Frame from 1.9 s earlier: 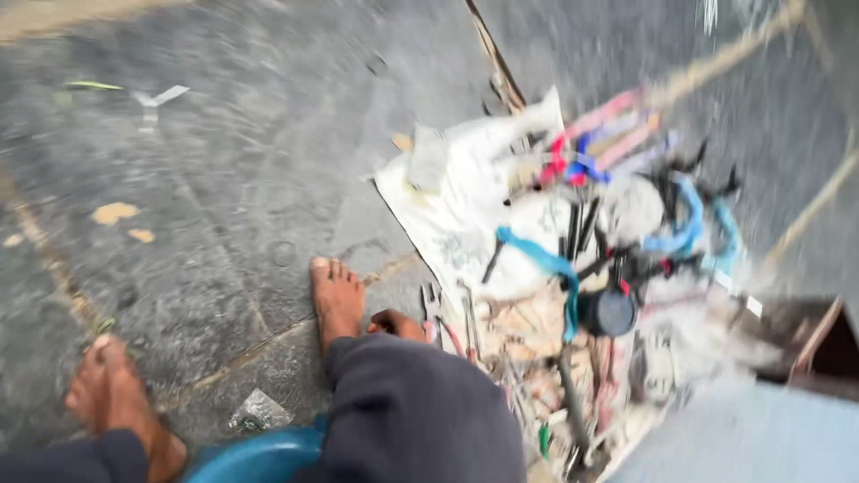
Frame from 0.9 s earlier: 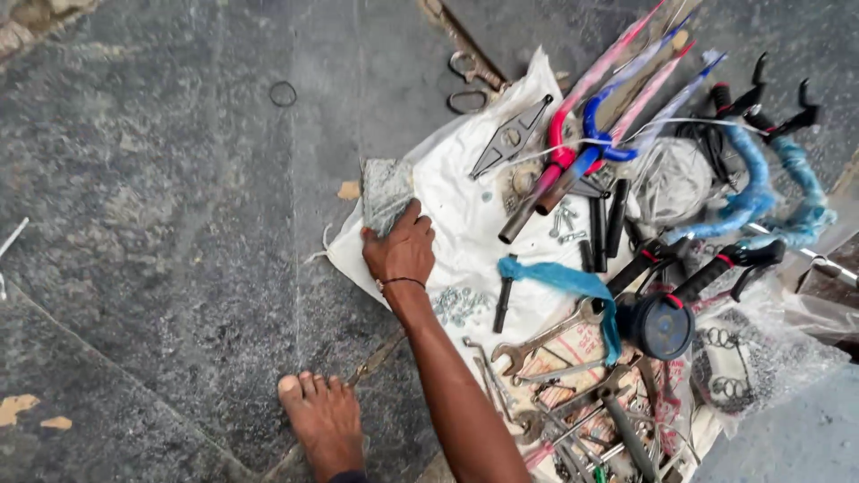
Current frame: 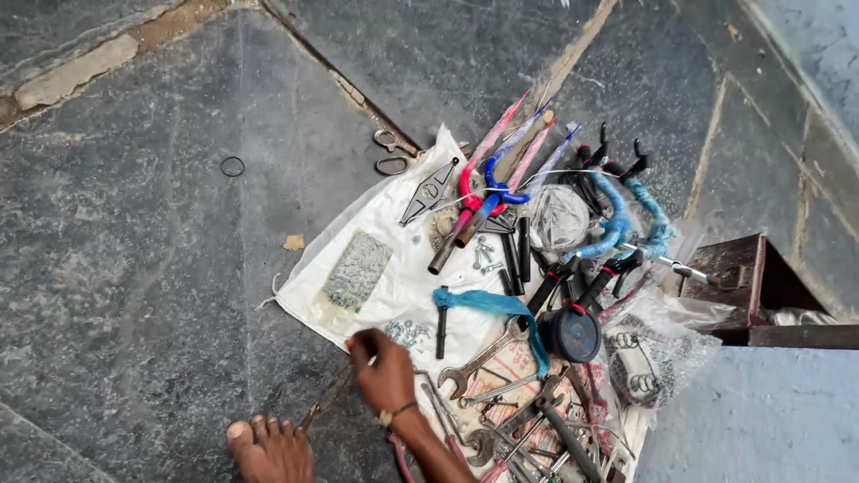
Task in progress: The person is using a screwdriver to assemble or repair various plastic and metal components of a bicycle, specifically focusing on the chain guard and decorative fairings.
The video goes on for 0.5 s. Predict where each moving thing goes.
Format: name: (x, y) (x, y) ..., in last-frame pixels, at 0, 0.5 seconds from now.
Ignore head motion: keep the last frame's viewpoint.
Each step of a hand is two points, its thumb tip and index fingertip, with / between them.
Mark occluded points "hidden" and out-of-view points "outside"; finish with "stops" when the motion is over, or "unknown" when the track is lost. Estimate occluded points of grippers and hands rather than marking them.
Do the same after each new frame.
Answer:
left hand: (244, 423)/(267, 416) (212, 437)/(241, 427)
right hand: (354, 341)/(357, 340) (457, 193)/(461, 191)

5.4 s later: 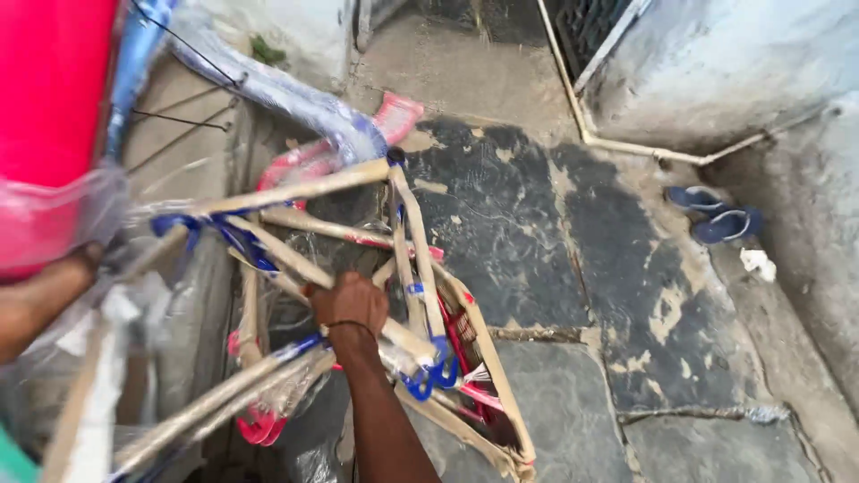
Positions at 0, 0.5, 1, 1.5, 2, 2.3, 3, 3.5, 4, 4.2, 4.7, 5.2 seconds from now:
blue bicycle frame wrapped in cardboard and plastic: (315, 248) (398, 351) (466, 451) (482, 442) (513, 417) (535, 424) outside outside outside outside outside outside
bunch of pink and blue plastic-wrapped mudguards: hidden (201, 207) (257, 319) hidden hidden hidden hidden hidden hidden hidden hidden hidden
right hand: (306, 311)/(345, 308) (421, 416)/(455, 415) outside outside outside outside outside outside outside outside outside unknown

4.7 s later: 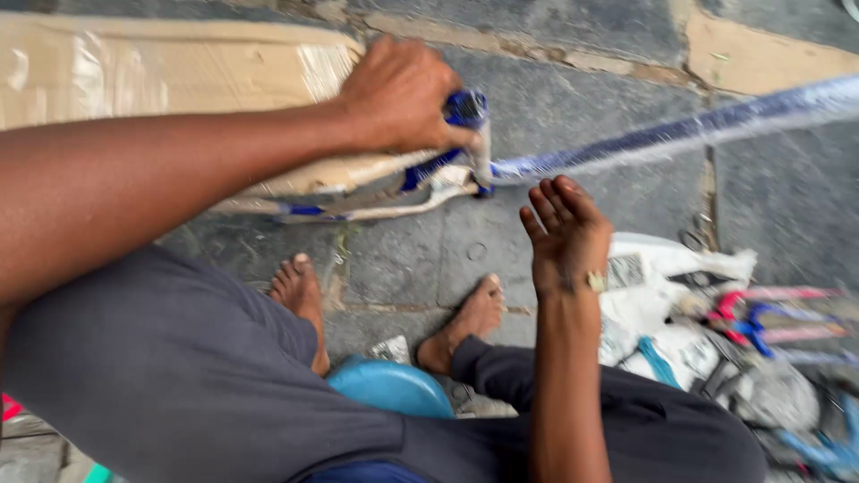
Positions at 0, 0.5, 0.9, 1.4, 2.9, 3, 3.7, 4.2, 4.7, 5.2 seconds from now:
blue bicycle frame wrapped in cardboard and plastic: (450, 154) (416, 167) (425, 161) (444, 189) (397, 186) (397, 188) (395, 187) (393, 186) (396, 178) (402, 167)
left hand: (468, 149)/(430, 111) (446, 148)/(407, 109) (436, 135)/(471, 83) (443, 165)/(459, 136) (382, 154)/(416, 143) (387, 155)/(413, 146) (377, 158)/(402, 143) (393, 142)/(388, 120) (389, 123)/(424, 114) (420, 114)/(407, 104)
right hand: (560, 192)/(549, 185) (601, 384)/(590, 365) (469, 395)/(464, 382) (447, 347)/(441, 335) (464, 111)/(440, 126) (464, 112)/(442, 126) (456, 116)/(436, 130) (459, 114)/(442, 122) (453, 118)/(435, 131) (463, 141)/(472, 129)

